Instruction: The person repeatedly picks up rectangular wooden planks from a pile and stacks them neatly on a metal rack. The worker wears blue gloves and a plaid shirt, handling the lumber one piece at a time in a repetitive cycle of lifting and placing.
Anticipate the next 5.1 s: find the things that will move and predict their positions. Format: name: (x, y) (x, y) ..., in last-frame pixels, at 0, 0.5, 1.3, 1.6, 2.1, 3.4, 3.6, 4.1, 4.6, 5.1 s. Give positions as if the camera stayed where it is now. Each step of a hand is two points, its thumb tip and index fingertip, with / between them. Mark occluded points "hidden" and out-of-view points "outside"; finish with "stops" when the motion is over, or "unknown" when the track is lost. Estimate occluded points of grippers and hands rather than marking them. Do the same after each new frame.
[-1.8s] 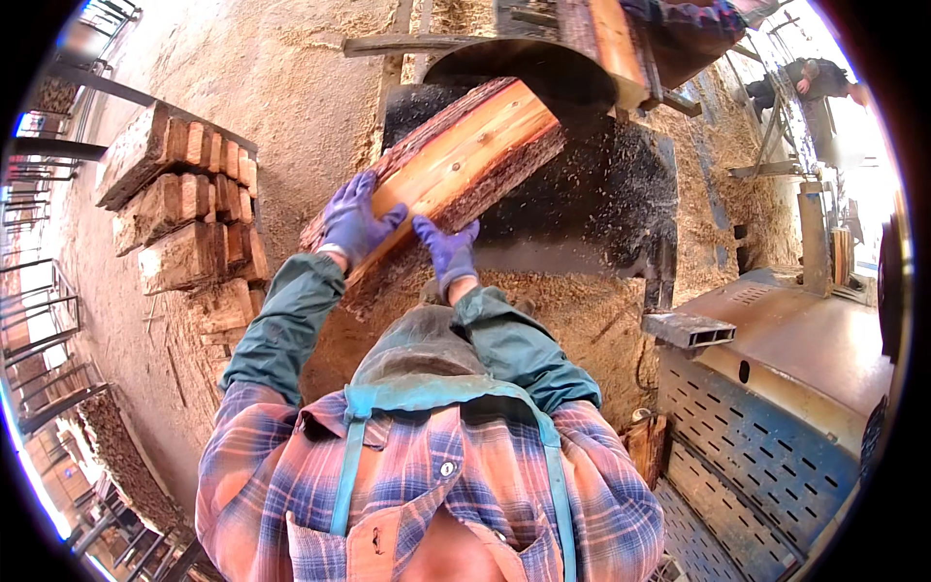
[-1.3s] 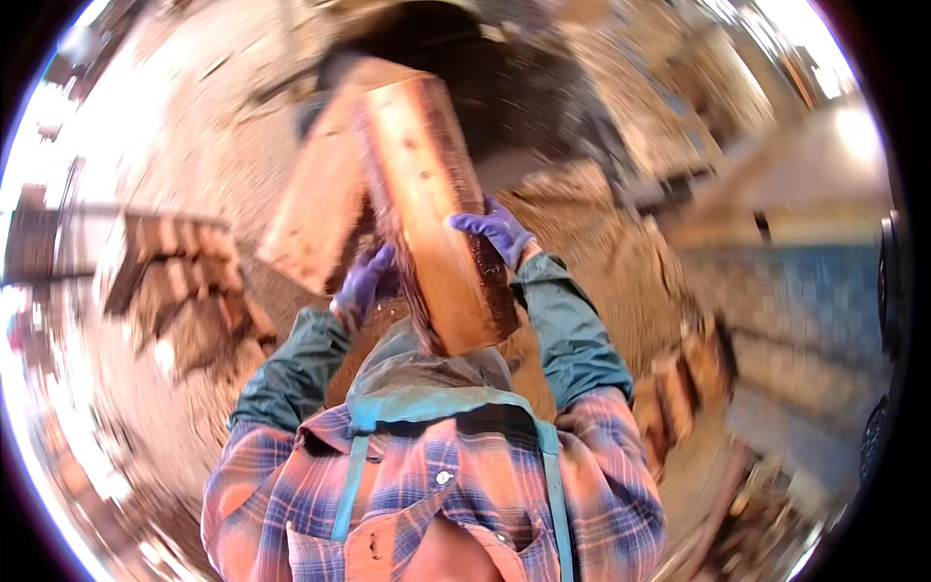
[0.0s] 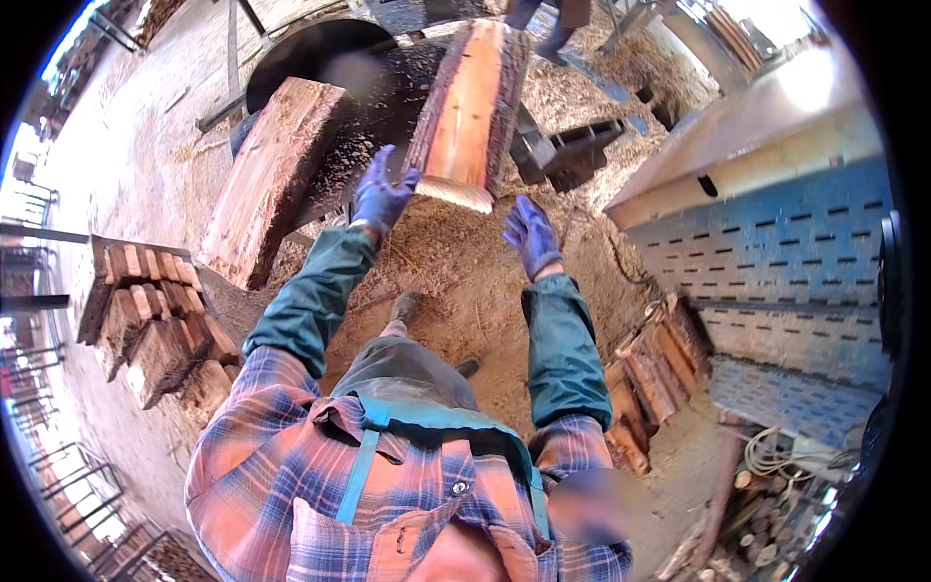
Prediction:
wide flat wooden plank: (272, 178) (272, 178) (272, 178) (272, 178) (272, 178) (272, 178) (282, 193) (379, 249) (306, 318) (105, 339)
bark-edged wood slab: (468, 109) (485, 120) (671, 418) (652, 363) stops
wide flat reddish plank: (463, 138) (463, 138) (463, 138) (463, 138) (463, 138) (274, 173) (284, 180) (396, 235) (317, 323) (107, 343)
left hand: (418, 174)/(397, 149) (472, 197)/(446, 178) (670, 438)/(680, 420) (479, 399)/(486, 382) (393, 358)/(392, 346) (231, 168)/(237, 160) (232, 177)/(242, 164) (309, 228)/(329, 222) (255, 334)/(269, 328) (123, 372)/(119, 359)
right hand: (525, 203)/(519, 199) (498, 186)/(501, 189) (602, 434)/(604, 426) (558, 385)/(548, 384) (516, 193)/(508, 198) (309, 237)/(303, 255) (314, 241)/(294, 248) (494, 283)/(484, 298) (415, 292)/(419, 293) (121, 264)/(131, 261)

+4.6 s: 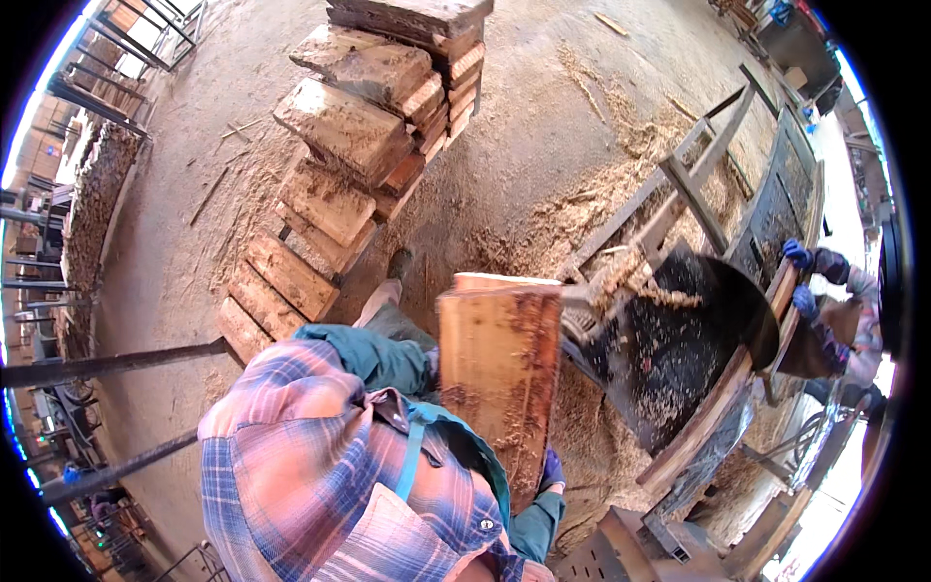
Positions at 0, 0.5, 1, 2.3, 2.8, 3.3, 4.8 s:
wide flat wooden plank: (502, 386) (357, 83) outside (458, 29) (458, 29) (458, 29) hidden
wide flat reddish plank: (498, 393) (376, 107) outside outside stops
narrow bark-edged slab bundle: hidden hidden hidden (692, 426) (645, 379) (623, 378) (341, 546)
bright bark-edged slab bundle: hidden hidden hidden (688, 431) (635, 414) (642, 417) (395, 573)
left hand: (461, 331)/(475, 346) (311, 112)/(328, 104) outside (615, 452)/(604, 451) (562, 384)/(552, 386) (561, 375)/(552, 379) (402, 512)/(409, 508)
right hand: (544, 449)/(540, 443) (485, 88)/(485, 94) outside (660, 483)/(652, 474) (590, 485)/(590, 455) (638, 462)/(638, 457) (374, 512)/(363, 506)

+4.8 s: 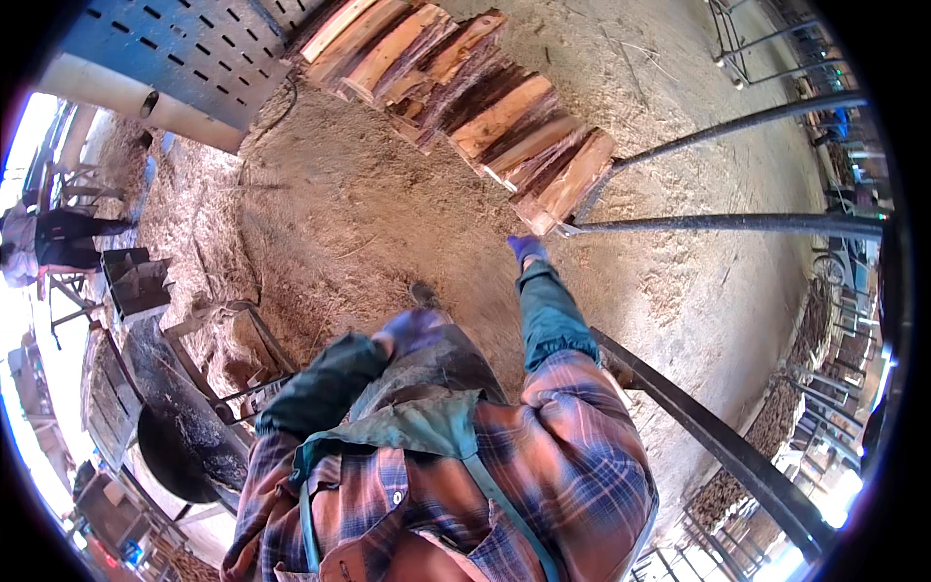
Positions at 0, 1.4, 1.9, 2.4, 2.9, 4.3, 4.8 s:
orange bark-edged slab: hidden (115, 400) (118, 338) (133, 354) (179, 446) (295, 53) (222, 135)
curved flat wooden plank: hidden hidden (146, 313) (164, 333) (214, 419) (235, 477) (235, 477)
narrow orange wood slab: hidden hidden hidden hidden hidden (101, 340) (145, 368)
left hand: (438, 334)/(436, 318) (304, 402)/(304, 393) (255, 429)/(251, 428) (262, 444)/(251, 460) (250, 444)/(247, 456) (270, 234)/(274, 223) (180, 395)/(178, 409)
right hand: (503, 243)/(517, 244) (228, 234)/(228, 232) (115, 297)/(113, 276) (138, 324)/(138, 304) (201, 411)/(193, 383) (356, 88)/(360, 89) (192, 320)/(204, 318)

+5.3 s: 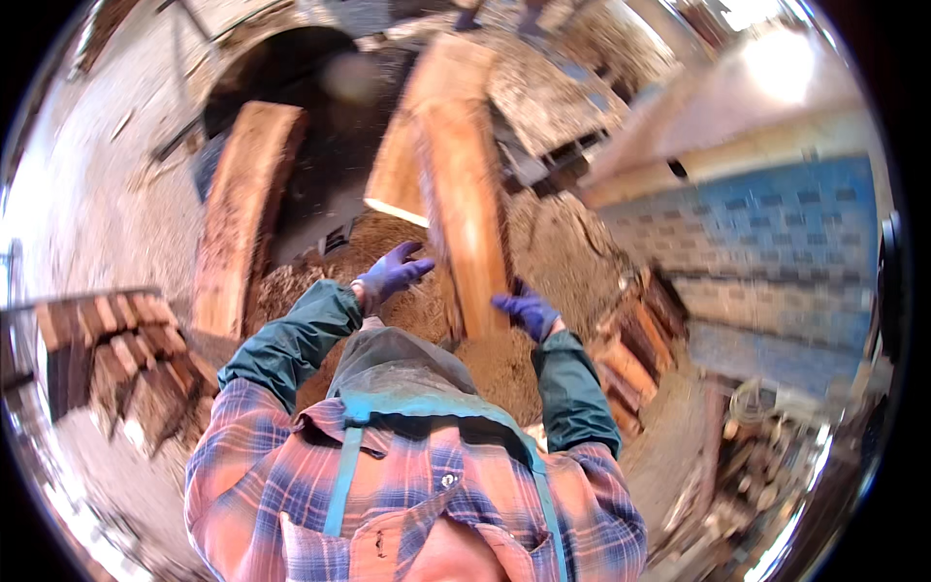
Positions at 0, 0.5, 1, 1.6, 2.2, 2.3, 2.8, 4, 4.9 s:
curved flat wooden plank: (244, 215) (244, 215) (244, 215) (244, 215) (244, 215) (258, 234) (287, 259) (125, 384) (101, 396)
narrow orange wood slab: (465, 218) (648, 330) stops
pale flat wooden plank: (415, 138) (415, 138) (415, 138) (390, 184) (230, 236) (218, 231) (274, 267) (110, 412) (92, 408)
left hand: (437, 263)/(432, 250) (647, 374)/(663, 350) (431, 373)/(425, 355) (321, 256)/(323, 245) (212, 226)/(209, 201) (198, 242)/(191, 218) (250, 317)/(266, 306) (118, 448)/(115, 425) (100, 389)/(99, 397)
right hand: (493, 299)/(495, 283) (608, 383)/(610, 369) (548, 292)/(531, 288) (402, 245)/(402, 240) (271, 297)/(276, 295) (284, 270)/(287, 286) (371, 300)/(357, 305) (120, 329)/(131, 326) (182, 386)/(190, 382)

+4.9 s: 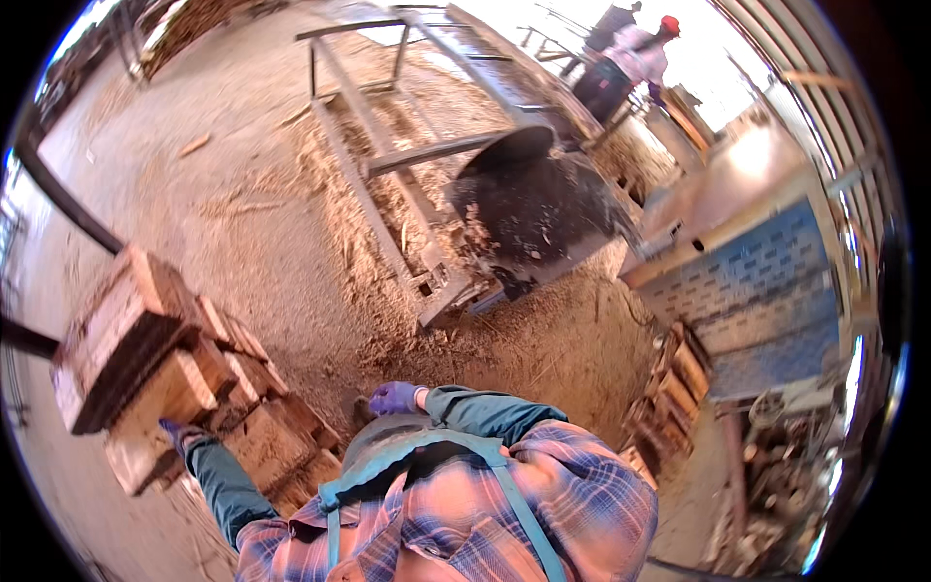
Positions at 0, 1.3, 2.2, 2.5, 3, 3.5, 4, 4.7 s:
reddish bark-edged slab: hidden (617, 131) (617, 131) (619, 213) (614, 251) (584, 260) (619, 234) (619, 234)
reddish bark-edged slab: hidden hidden (571, 120) (571, 120) (571, 120) (571, 120) (571, 120) (618, 258)
left hand: (169, 399)/(159, 410) (543, 396)/(534, 394) (569, 336)/(559, 330) (573, 333)/(561, 331) (565, 305)/(565, 315) (545, 310)/(527, 320) (570, 256)/(565, 259) (589, 253)/(579, 264)
right hand: (371, 407)/(373, 404) (539, 423)/(534, 420) (633, 277)/(616, 284) (626, 258)/(610, 264) (593, 326)/(581, 329) (616, 301)/(604, 305) (616, 262)/(607, 267) (635, 293)/(625, 292)

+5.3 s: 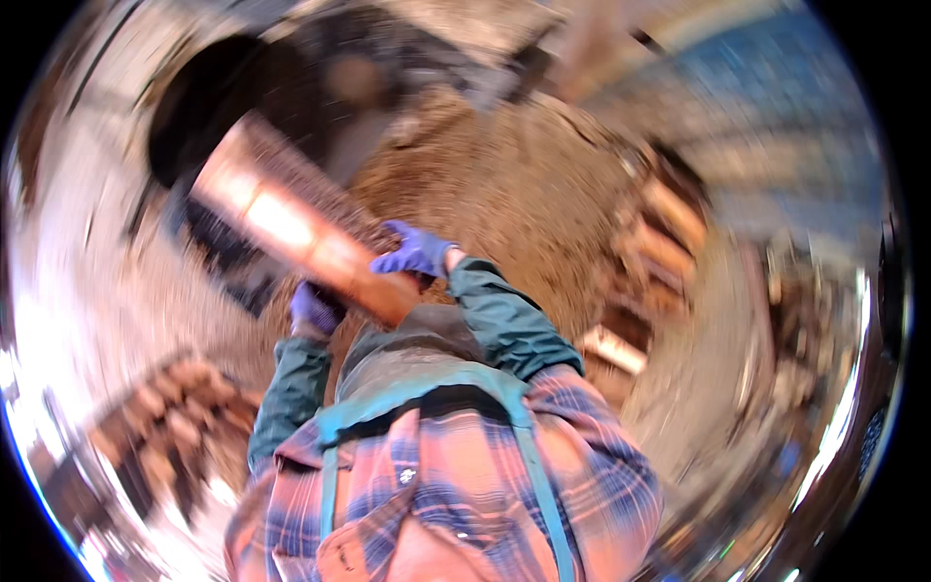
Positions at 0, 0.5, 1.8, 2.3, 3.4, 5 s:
reddish bark-edged slab: (313, 233) (571, 296) (643, 342) (643, 342) (643, 342) hidden
reddish bark-edged slab: (298, 221) (558, 278) (645, 330) (645, 330) (645, 330) hidden
left hand: (343, 289)/(340, 273) (531, 227)/(547, 232) (542, 326)/(536, 323) (402, 308)/(397, 316) (431, 304)/(427, 299) (370, 238)/(372, 235)
right hand: (381, 272)/(388, 226) (562, 377)/(579, 348) (558, 312)/(551, 319) (540, 304)/(533, 306) (523, 312)/(522, 307) (617, 10)/(613, 5)

